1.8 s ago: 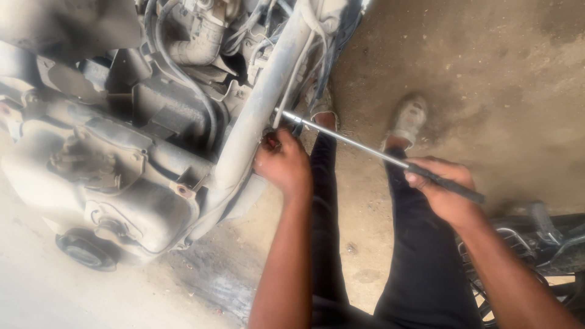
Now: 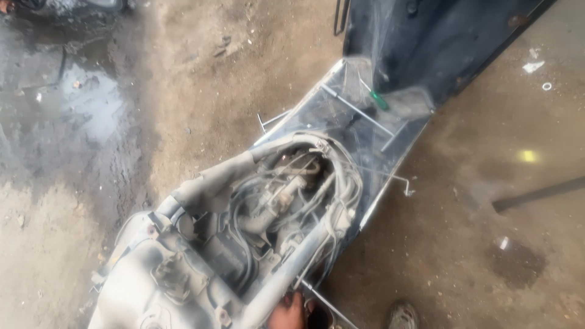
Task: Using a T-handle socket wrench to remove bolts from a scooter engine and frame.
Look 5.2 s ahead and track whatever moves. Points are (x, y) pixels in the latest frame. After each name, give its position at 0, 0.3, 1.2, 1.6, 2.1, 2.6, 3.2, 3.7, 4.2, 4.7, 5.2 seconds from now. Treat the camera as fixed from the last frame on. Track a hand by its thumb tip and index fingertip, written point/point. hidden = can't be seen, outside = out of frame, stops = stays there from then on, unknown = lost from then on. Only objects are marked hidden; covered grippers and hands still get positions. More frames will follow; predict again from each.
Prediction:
T-handle socket wrench with dark handle: hidden (350, 320) (344, 300) (346, 301) (342, 305) (342, 306) (359, 286) (355, 254) (342, 250) (343, 251) (345, 258)
small red-handled tool: hidden hidden (278, 276) (278, 280) hidden hidden hidden (290, 294) (320, 327) (318, 307) (316, 289)
left hand: (296, 289)/(287, 284) (291, 282)/(292, 289) (289, 271)/(290, 283) (291, 271)/(294, 286) (292, 274)/(296, 288) (291, 280)/(298, 296) (294, 269)/(291, 278) (294, 285)/(294, 290) (315, 298)/outside (317, 295)/(305, 294) (312, 294)/(300, 284)

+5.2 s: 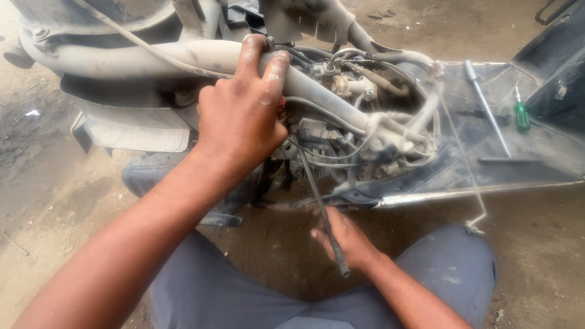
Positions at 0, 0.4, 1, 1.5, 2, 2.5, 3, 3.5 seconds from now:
T-handle socket wrench with dark handle: (318, 196) (318, 199) (316, 200) (313, 200) (314, 198) (319, 195) (342, 223) (338, 204)
small red-handled tool: (282, 102) (267, 100) (271, 98) (267, 109) (264, 120) (265, 110) stops
left hand: (269, 106)/(278, 52) (260, 109)/(262, 44) (263, 100)/(269, 48) (270, 121)/(267, 92) (268, 115)/(251, 97) (271, 111)/(245, 87) (274, 122)/(249, 88) (270, 124)/(249, 91)
right hand: (314, 234)/(316, 210) (316, 232)/(318, 212) (316, 247)/(321, 206) (310, 256)/(308, 214) (312, 246)/(307, 212) (322, 238)/(327, 202) (374, 298)/(373, 270) (359, 287)/(361, 253)

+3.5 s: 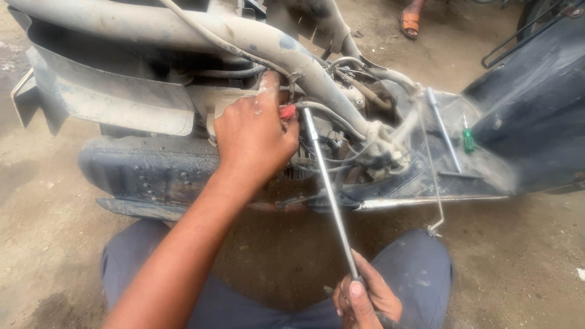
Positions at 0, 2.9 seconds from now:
T-handle socket wrench with dark handle: (335, 208) (349, 212)
small red-handled tool: (287, 111) (228, 42)
left hand: (291, 122)/(276, 86) (256, 5)/(268, 19)
right hand: (356, 287)/(353, 256) (372, 299)/(369, 266)

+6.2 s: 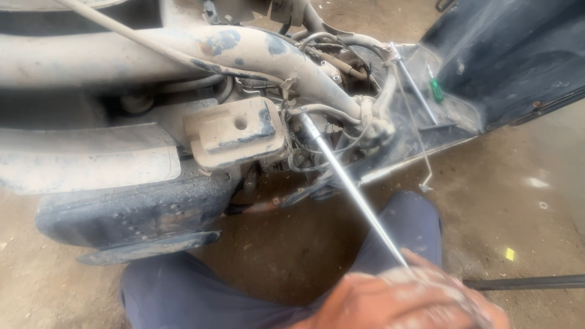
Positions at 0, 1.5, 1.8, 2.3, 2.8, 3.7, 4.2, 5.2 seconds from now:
T-handle socket wrench with dark handle: (366, 208) (343, 252) (331, 216) (359, 231) (335, 217) (342, 222) (334, 211) (461, 285)
left hand: (444, 315)/(450, 299) (321, 118)/(309, 88) (323, 115)/(320, 85) (323, 120)/(319, 85) (324, 121)/(317, 89) (321, 115)/(314, 88) (323, 120)/(316, 87) (314, 119)/(314, 81)
right hand: (449, 281)/(424, 260) (344, 262)/(323, 276) (345, 226)/(324, 249) (361, 231)/(335, 251) (344, 225)/(321, 245) (344, 224)/(320, 244) (342, 217)/(319, 238) (567, 313)/(495, 276)

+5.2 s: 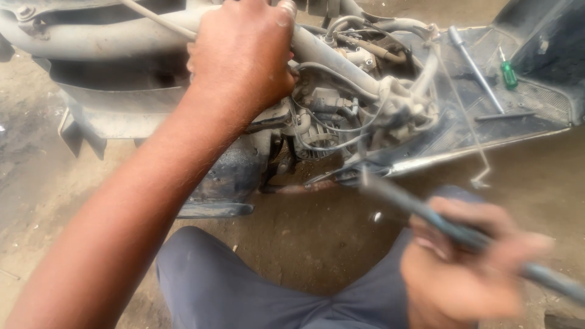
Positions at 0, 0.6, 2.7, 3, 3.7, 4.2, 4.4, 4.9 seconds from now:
T-handle socket wrench with dark handle: (402, 215) (372, 179) hidden hidden (378, 207) (411, 227) (406, 226) (402, 217)
small red-handled tool: hidden hidden hidden hidden (295, 176) (297, 101) (296, 100) (299, 94)
left hand: (283, 66)/(276, 29) (287, 68)/(271, 24) (270, 18)/(245, 34) (252, 11)/(237, 35) (316, 162)/(315, 148) (317, 91)/(285, 60) (314, 93)/(289, 65) (309, 90)/(285, 58)
right hand: (505, 243)/(443, 211) outside unknown

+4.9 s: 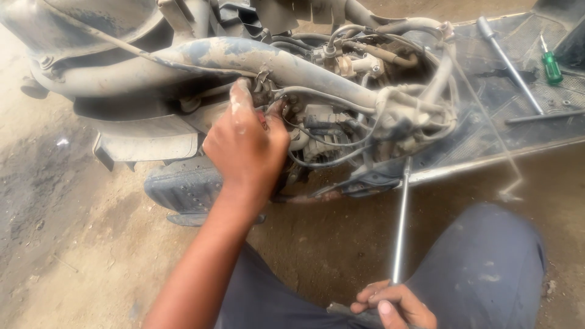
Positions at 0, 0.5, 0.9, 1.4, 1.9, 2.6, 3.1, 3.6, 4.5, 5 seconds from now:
T-handle socket wrench with dark handle: (400, 238) (407, 236) (413, 261) (356, 236) (319, 213) (335, 232) (317, 214) (308, 209) (319, 205) (311, 204)
left hand: (270, 113)/(241, 83) (273, 104)/(263, 105) (277, 117)/(264, 106) (261, 111)/(257, 47) (245, 88)/(261, 65) (242, 91)/(260, 62) (236, 92)/(256, 60) (238, 92)/(258, 55) (238, 95)/(255, 58) (238, 97)/(253, 59)
right hand: (385, 301)/(374, 302) (375, 303)/(374, 307) (388, 298)/(392, 279) (350, 244)/(339, 239) (319, 235)/(305, 246) (319, 233)/(305, 239) (308, 222)/(301, 231) (314, 226)/(301, 232) (311, 218)/(299, 227) (310, 223)/(299, 230)

